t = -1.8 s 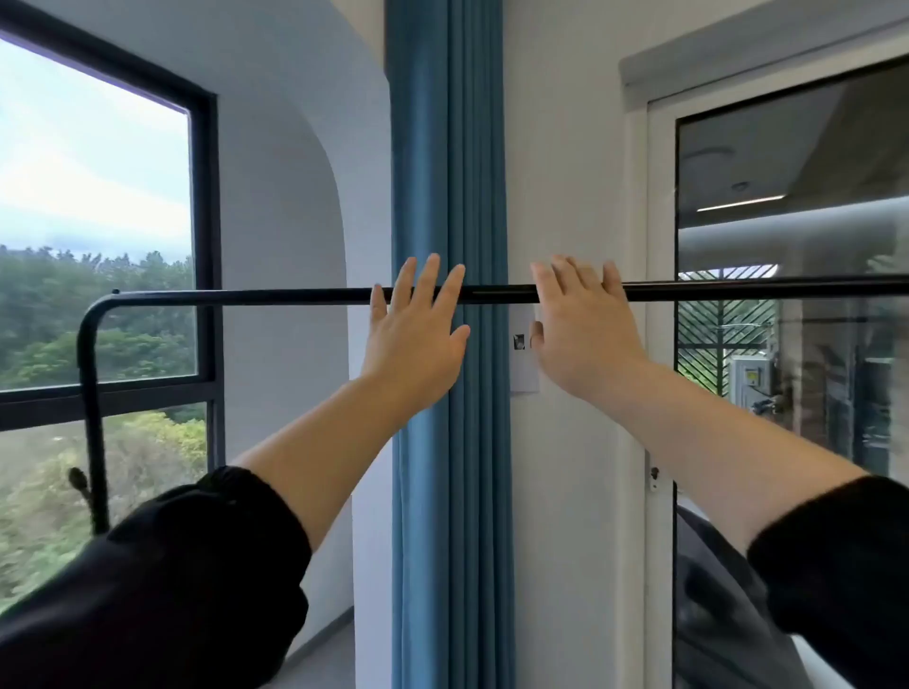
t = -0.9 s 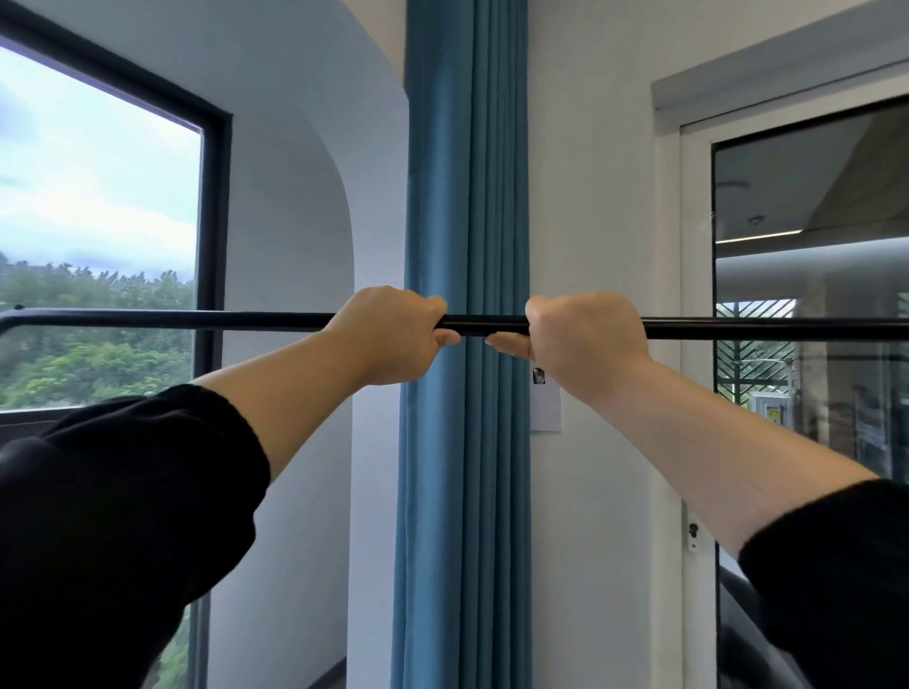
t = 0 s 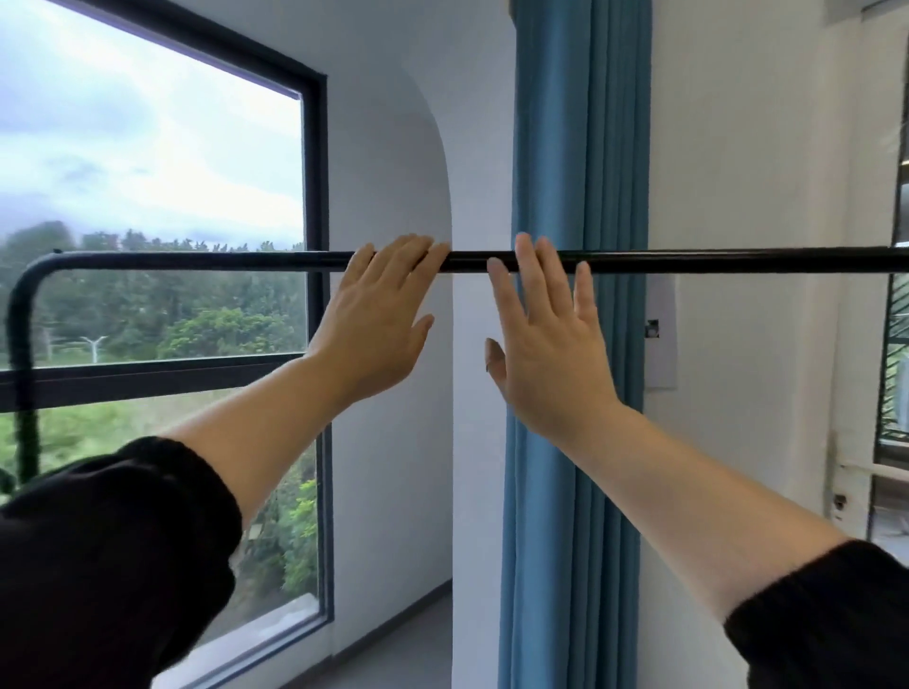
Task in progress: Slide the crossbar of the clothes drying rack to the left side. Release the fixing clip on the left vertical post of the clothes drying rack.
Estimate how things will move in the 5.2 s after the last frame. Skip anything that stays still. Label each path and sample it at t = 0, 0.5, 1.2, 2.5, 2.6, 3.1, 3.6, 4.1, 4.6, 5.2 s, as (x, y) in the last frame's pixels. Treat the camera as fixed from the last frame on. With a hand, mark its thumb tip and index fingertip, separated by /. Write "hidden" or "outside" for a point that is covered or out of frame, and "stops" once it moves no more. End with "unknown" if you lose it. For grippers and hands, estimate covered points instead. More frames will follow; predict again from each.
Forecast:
black metal clothes drying rack: (472, 261) (472, 261) (472, 261) outside outside outside outside stops
left hand: (430, 314)/(436, 246) (225, 477)/(212, 403) outside outside outside outside outside outside outside outside
right hand: (490, 337)/(502, 263) (285, 453)/(298, 388) (1, 572)/(34, 538) outside outside outside outside (37, 674)/(46, 660) (379, 687)/(391, 660) outside

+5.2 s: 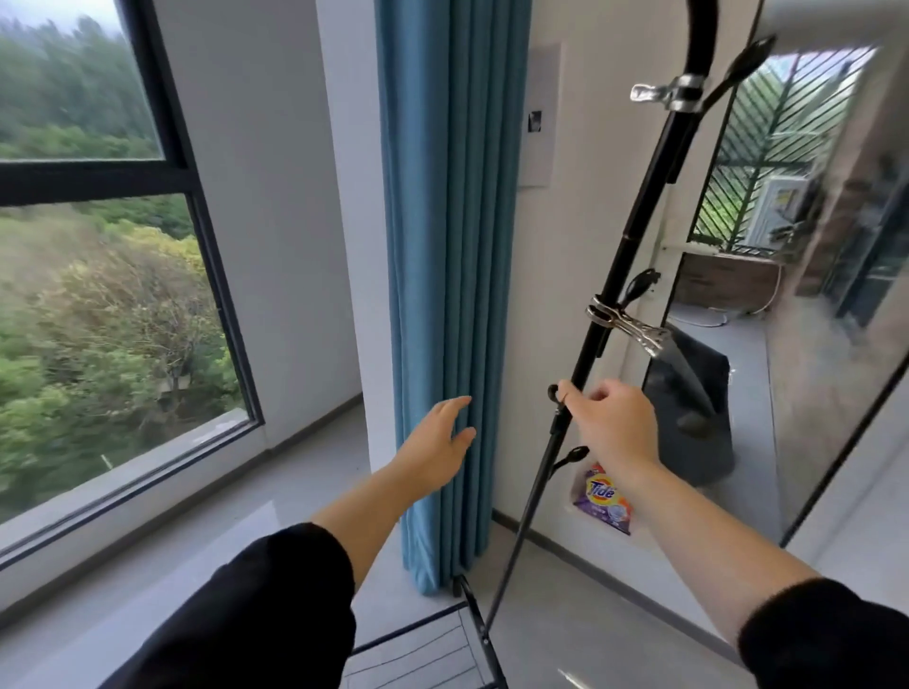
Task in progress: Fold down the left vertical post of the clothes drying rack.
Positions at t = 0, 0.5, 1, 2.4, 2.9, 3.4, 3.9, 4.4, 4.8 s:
black metal clothes drying rack: (582, 369) (574, 366) (538, 339) (359, 282) (355, 261) (359, 253) (357, 163) (357, 163) (350, 155)
left hand: (471, 425)/(467, 392) (553, 441)/(554, 428) (530, 428)/(532, 431) (365, 358)/(364, 357) (362, 326)/(361, 327) (337, 307)/(343, 308) (286, 234)/(301, 236) (271, 87)/(279, 52) (288, 39)/(271, 39)
right hand: (561, 382)/(585, 412) (537, 387)/(557, 358) (506, 371)/(524, 365) (330, 305)/(347, 300) (336, 282)/(349, 279) (345, 269)/(375, 279) (332, 198)/(353, 200) (334, 68)/(346, 35) (319, 76)/(323, 84)

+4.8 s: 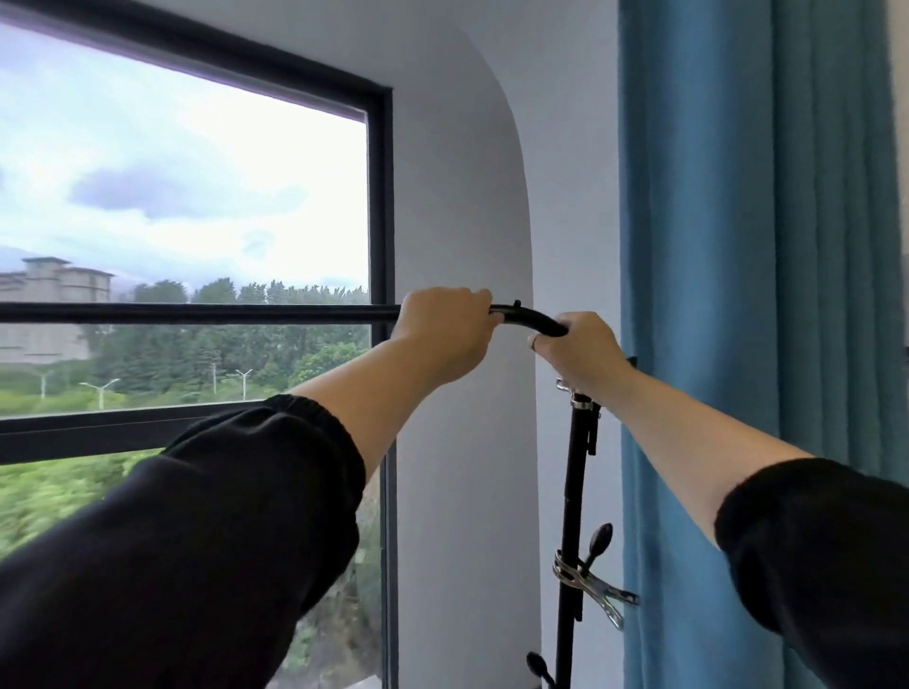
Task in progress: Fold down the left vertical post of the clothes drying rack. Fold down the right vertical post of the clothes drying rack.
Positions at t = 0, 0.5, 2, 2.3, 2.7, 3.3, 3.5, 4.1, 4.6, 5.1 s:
black metal clothes drying rack: (577, 448) (547, 431) (490, 387) (484, 391) (493, 423) (493, 423) (520, 499) (517, 517) (499, 507) (478, 521)
left hand: (501, 304)/(478, 305) (479, 304)/(456, 312) (455, 325)/(451, 330) (446, 336)/(442, 324) (459, 405)/(459, 375) (501, 566)/(509, 552) (518, 555)/(516, 565) (512, 589)/(515, 590) (498, 581)/(501, 585) (480, 556)/(482, 560)
right hand: (539, 340)/(543, 352) (508, 331)/(522, 344) (477, 339)/(484, 343) (468, 341)/(475, 346) (491, 399)/(504, 370) (514, 457)/(527, 438) (527, 463)/(541, 447) (491, 541)/(507, 530) (483, 528)/(492, 525) (468, 510)/(477, 508)

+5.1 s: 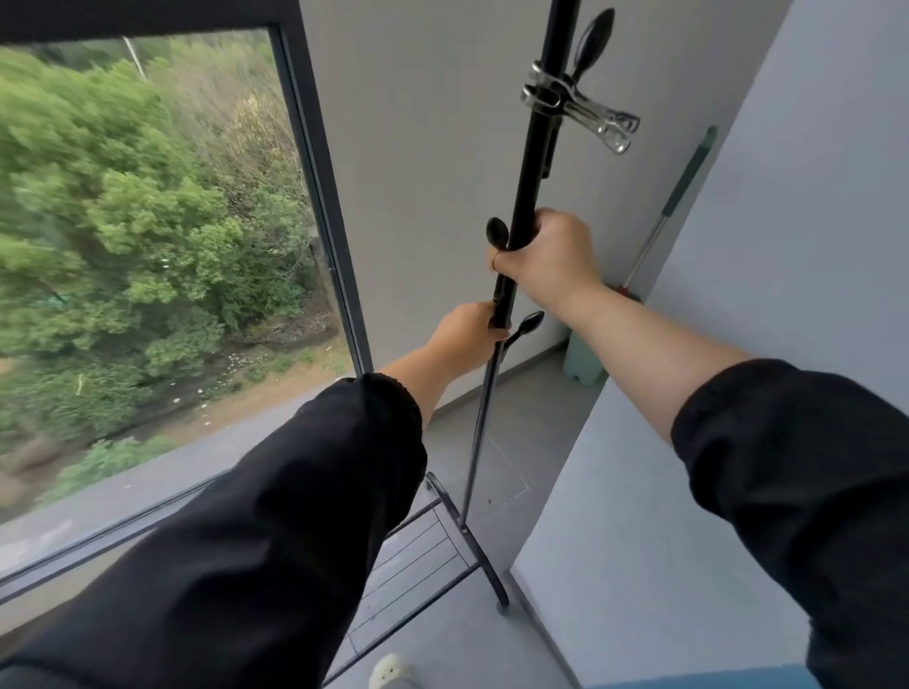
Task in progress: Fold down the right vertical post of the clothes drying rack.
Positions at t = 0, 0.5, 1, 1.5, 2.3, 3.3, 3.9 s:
black metal clothes drying rack: (511, 277) (434, 234) (449, 190) (472, 177) (491, 187) (562, 229) (562, 229)
left hand: (502, 326)/(504, 328) (439, 284)/(442, 284) (451, 244)/(457, 243) (472, 225)/(477, 224) (434, 241)/(447, 247) (428, 292)/(443, 291) (215, 373)/(219, 350)
right hand: (490, 252)/(507, 245) (423, 224)/(436, 212) (439, 178)/(450, 170) (459, 157)/(469, 151) (477, 183)/(494, 194) (492, 255)/(526, 258) (262, 299)/(300, 270)

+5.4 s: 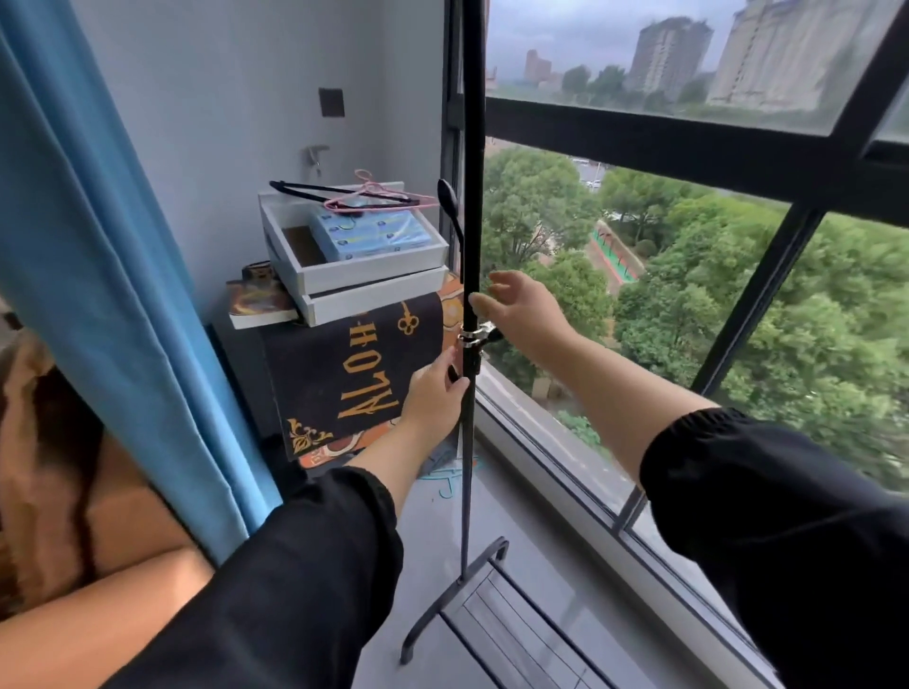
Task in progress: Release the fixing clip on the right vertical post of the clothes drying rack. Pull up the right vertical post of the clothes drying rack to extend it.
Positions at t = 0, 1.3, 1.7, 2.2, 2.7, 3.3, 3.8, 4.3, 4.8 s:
black metal clothes drying rack: (470, 348) (577, 279) (600, 266) (612, 260) (632, 187) (628, 125) (587, 116) (526, 105) (505, 114)
left hand: (462, 377)/(453, 350) (572, 299)/(572, 298) (594, 287)/(594, 288) (603, 275)/(604, 278) (622, 202)/(614, 196) (636, 155)/(631, 169) (594, 149)/(586, 157) (533, 135)/(527, 145) (514, 138)/(511, 141)
right hand: (468, 296)/(488, 276) (582, 233)/(584, 219) (605, 224)/(608, 215) (618, 208)/(616, 215) (673, 92)/(682, 91) (642, 48)/(639, 43) (596, 48)/(592, 43) (530, 51)/(526, 47) (505, 63)/(506, 53)

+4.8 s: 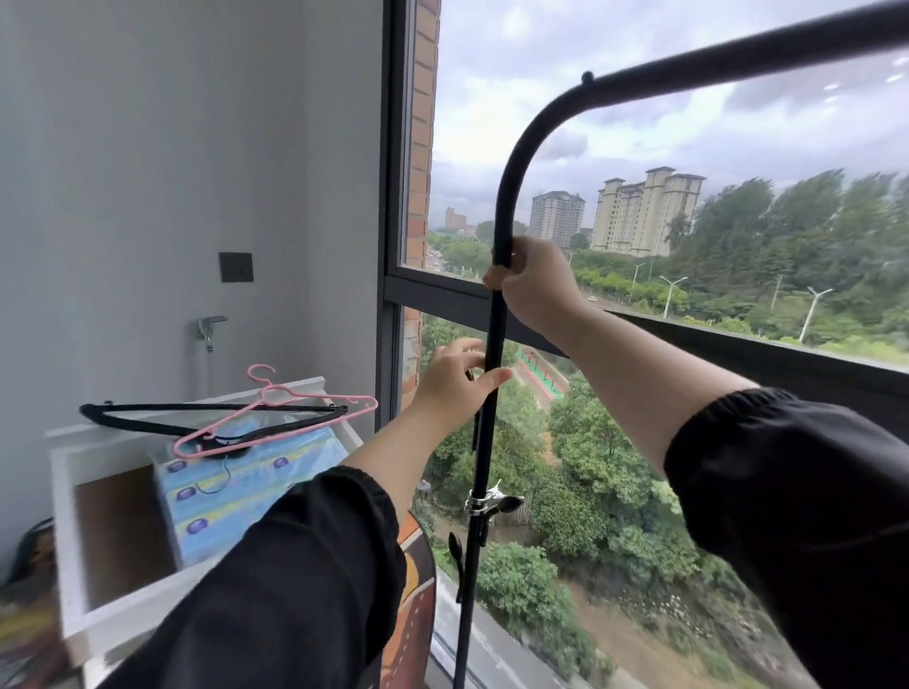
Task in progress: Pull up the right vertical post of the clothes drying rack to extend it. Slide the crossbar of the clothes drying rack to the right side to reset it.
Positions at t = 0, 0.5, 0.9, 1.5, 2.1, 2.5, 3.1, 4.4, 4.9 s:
black metal clothes drying rack: (494, 341) (505, 498) (493, 543) (458, 496) (406, 468) (409, 470) (428, 523) (428, 523) hidden
left hand: (509, 373)/(499, 368) (509, 549)/(486, 506) (490, 573)/(489, 546) (457, 536)/(455, 539) (409, 506)/(409, 502) (415, 518)/(406, 518) (611, 641)/(605, 590) unknown
right hand: (494, 270)/(492, 254) (519, 490)/(526, 454) (488, 494)/(502, 472) (445, 463)/(454, 460) (399, 436)/(405, 434) (407, 443)/(415, 437) (714, 612)/(712, 572) unknown

